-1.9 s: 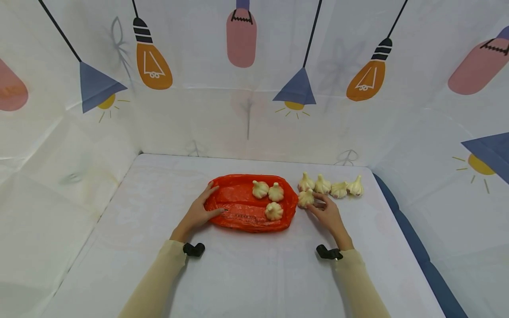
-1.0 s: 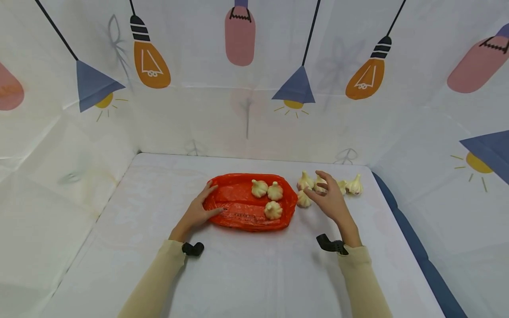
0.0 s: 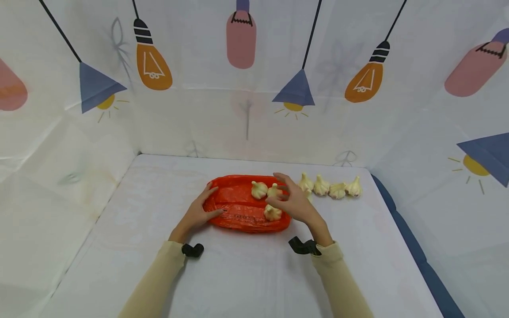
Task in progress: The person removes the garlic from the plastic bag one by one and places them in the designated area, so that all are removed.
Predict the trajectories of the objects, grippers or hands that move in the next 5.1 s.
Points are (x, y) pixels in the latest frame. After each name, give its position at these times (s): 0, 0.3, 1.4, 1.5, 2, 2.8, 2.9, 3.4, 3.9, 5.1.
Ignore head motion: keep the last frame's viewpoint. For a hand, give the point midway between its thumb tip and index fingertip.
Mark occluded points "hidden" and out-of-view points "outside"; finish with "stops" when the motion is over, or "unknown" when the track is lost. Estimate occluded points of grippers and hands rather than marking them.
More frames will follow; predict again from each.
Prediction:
white garlic bulb: (273, 213) (273, 213) (257, 212) (256, 212) (254, 212) (253, 212) (253, 212) (251, 211) (253, 208) (258, 206)
right hand: (270, 188) (266, 198) (257, 209) (256, 210) (252, 212) (252, 216) (252, 215) (252, 212) (254, 209) (259, 207)

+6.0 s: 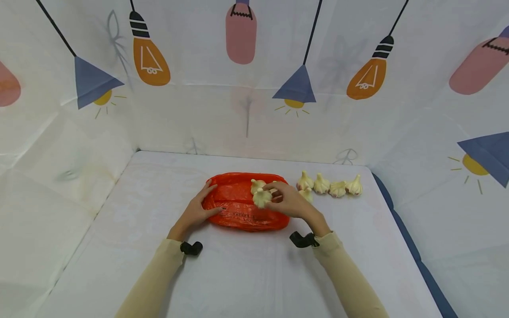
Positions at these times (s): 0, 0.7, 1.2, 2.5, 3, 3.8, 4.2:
white garlic bulb: (262, 199) (282, 186) (302, 182) (325, 197) (325, 201) (322, 202) (321, 202)
right hand: (264, 200) (286, 186) (306, 182) (332, 198) (331, 200) stops

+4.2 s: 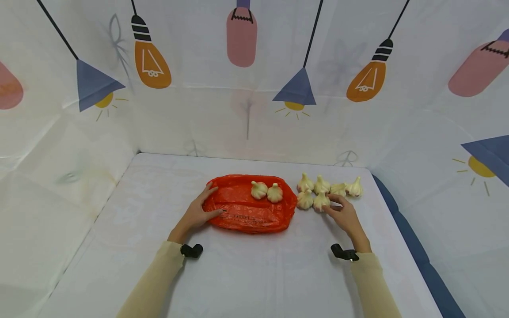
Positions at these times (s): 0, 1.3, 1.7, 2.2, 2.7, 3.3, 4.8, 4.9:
white garlic bulb: (259, 191) (259, 191) (259, 191) (259, 191) (259, 191) (259, 191) (250, 192) (248, 192)
right hand: (328, 202) (309, 188) (300, 184) (290, 182) (280, 181) (272, 182) (249, 191) (249, 191)

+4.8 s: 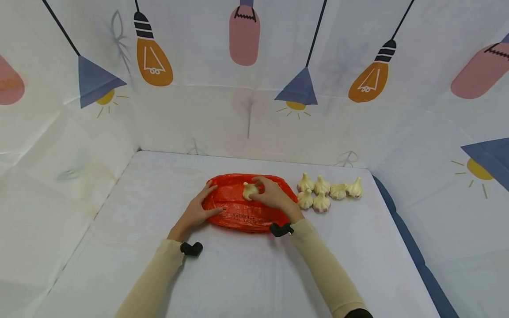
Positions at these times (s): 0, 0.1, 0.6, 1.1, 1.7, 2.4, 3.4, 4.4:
white garlic bulb: (251, 192) (249, 192) (248, 193) (247, 192) (248, 193) (247, 191) (252, 184) (271, 188)
right hand: (250, 190) (249, 190) (248, 192) (248, 193) (249, 194) (249, 191) (255, 185) (274, 190)

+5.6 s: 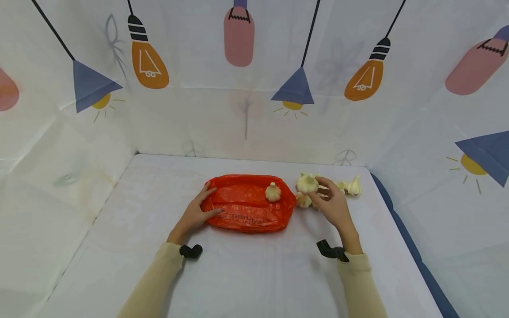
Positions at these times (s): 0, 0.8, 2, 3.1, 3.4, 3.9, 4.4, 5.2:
white garlic bulb: (307, 185) (333, 190) (341, 201) (338, 203) stops
right hand: (313, 186) (339, 191) (348, 203) (345, 204) (344, 204) (344, 205) (345, 204) (338, 193)

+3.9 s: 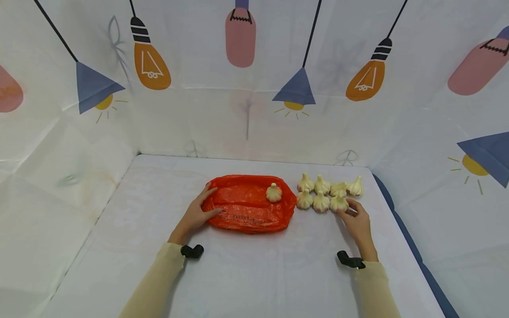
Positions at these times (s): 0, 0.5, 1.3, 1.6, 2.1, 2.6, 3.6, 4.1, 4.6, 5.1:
white garlic bulb: (274, 193) (274, 193) (274, 193) (274, 193) (274, 193) (274, 193) (263, 192) (256, 192) (247, 196) (248, 196)
right hand: (345, 205) (346, 205) (339, 194) (320, 190) (290, 184) (271, 187) (264, 192) (256, 193) (250, 196) (250, 194)

